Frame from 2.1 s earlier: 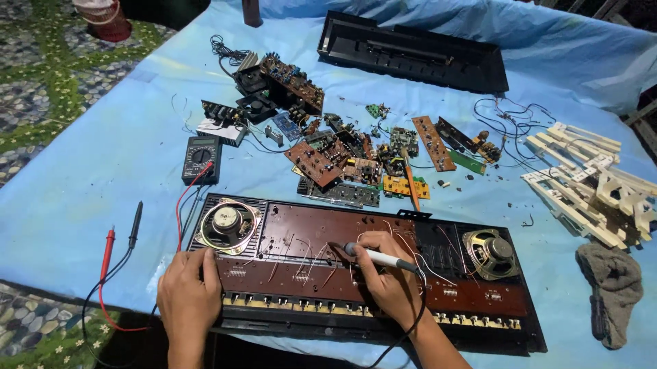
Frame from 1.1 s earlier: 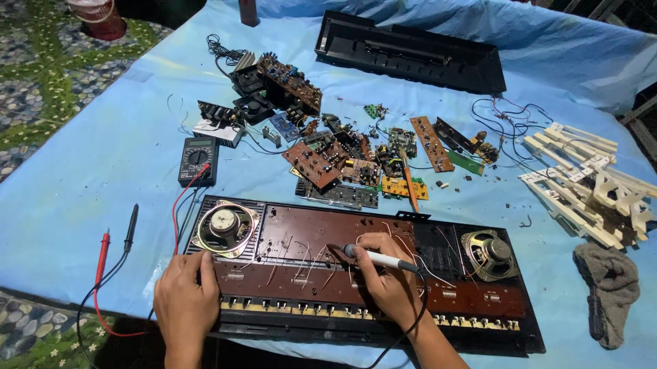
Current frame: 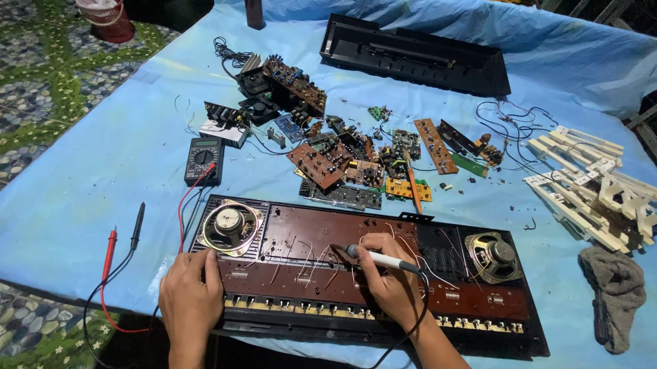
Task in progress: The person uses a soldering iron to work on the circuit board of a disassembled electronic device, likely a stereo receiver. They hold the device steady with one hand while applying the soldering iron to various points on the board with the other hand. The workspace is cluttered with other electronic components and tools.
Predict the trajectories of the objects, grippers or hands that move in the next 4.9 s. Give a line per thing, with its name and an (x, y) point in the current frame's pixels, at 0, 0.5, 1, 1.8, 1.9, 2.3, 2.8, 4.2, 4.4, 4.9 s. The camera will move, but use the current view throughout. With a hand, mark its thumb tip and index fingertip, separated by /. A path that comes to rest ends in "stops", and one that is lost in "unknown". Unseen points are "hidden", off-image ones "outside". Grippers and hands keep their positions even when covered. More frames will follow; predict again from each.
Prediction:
white and gray soldering iron: (377, 257) (377, 257) (378, 259) (391, 270) (399, 285) (381, 311) (375, 308) (370, 310) (368, 309) (367, 306)
right hand: (359, 251)/(360, 247) (359, 251)/(360, 247) (359, 252)/(360, 249) (372, 257)/(372, 260) (378, 269)/(375, 274) (361, 300)/(362, 301) (356, 299)/(356, 300) (352, 297)/(351, 302) (348, 297)/(349, 299) (345, 296)/(347, 298)

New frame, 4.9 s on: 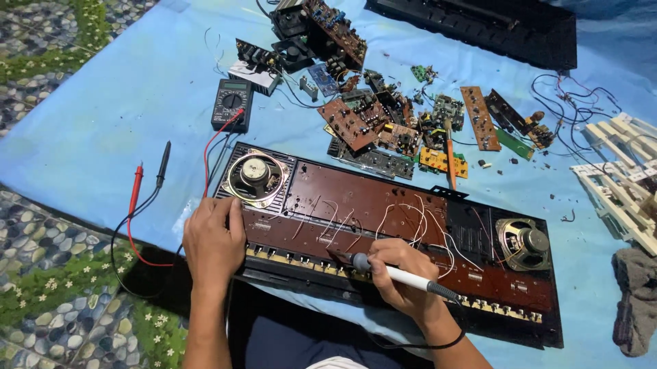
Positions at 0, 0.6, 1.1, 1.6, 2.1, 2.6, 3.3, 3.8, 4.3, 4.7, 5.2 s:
left hand: (236, 204)/(234, 205) (235, 203)/(234, 204) (236, 202)/(234, 203) (238, 203)/(236, 203) (248, 208)/(246, 206) (246, 207)/(245, 205) (246, 207)/(245, 206) (246, 207)/(246, 205) (249, 210)/(248, 206) (259, 214)/(250, 206) (254, 213)/(250, 203)

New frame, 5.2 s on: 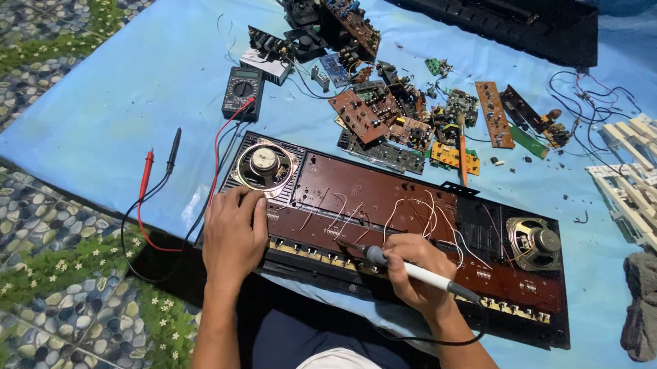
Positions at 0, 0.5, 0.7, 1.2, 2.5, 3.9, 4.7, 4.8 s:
white and gray soldering iron: (408, 269) (432, 235) (425, 234) (424, 235) (420, 236) stops
right hand: (389, 254)/(390, 256) (419, 219)/(419, 221) (412, 220)/(413, 221) (409, 216)/(407, 225) (405, 219)/(404, 229) (396, 218)/(400, 229) stops

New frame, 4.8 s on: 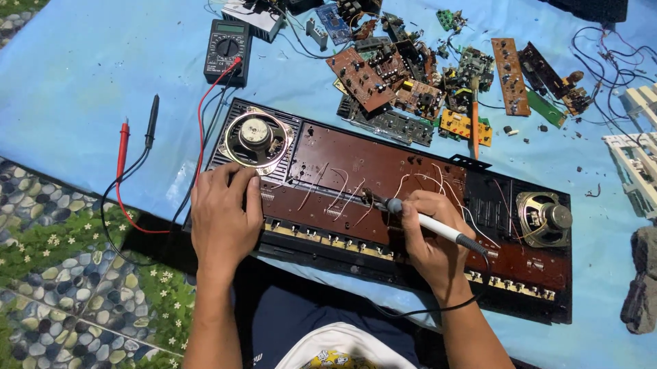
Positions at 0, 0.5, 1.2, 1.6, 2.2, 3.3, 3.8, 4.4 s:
white and gray soldering iron: (423, 219) (423, 220) (422, 220) (422, 220) (422, 219) (423, 208) (420, 201) (424, 205)
right hand: (403, 200)/(406, 210) (403, 200)/(405, 208) (402, 200)/(403, 207) (402, 199)/(402, 208) (402, 199)/(403, 206) (406, 195)/(408, 197) (401, 190)/(403, 189) (395, 195)/(405, 190)

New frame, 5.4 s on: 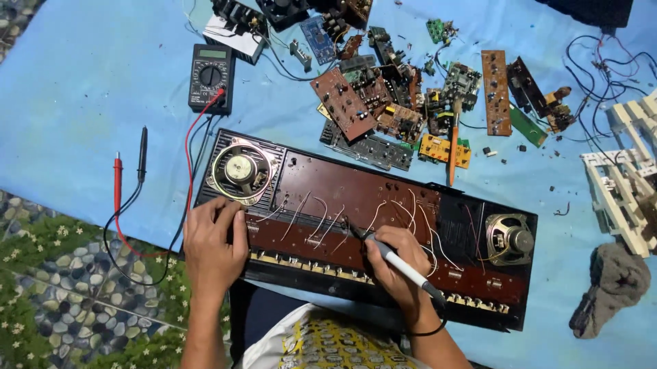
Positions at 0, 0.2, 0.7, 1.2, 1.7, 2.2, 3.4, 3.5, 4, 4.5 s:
white and gray soldering iron: (392, 257) (396, 259) (395, 246) (391, 245) (381, 226) stops
right hand: (367, 237)/(375, 237) (372, 236)/(378, 238) (367, 228)/(378, 228) (362, 226)/(374, 226) (353, 217)/(363, 213) (358, 222)/(373, 208) (354, 223)/(365, 218) (354, 223)/(364, 217) (354, 221)/(365, 215) (356, 220)/(367, 213)

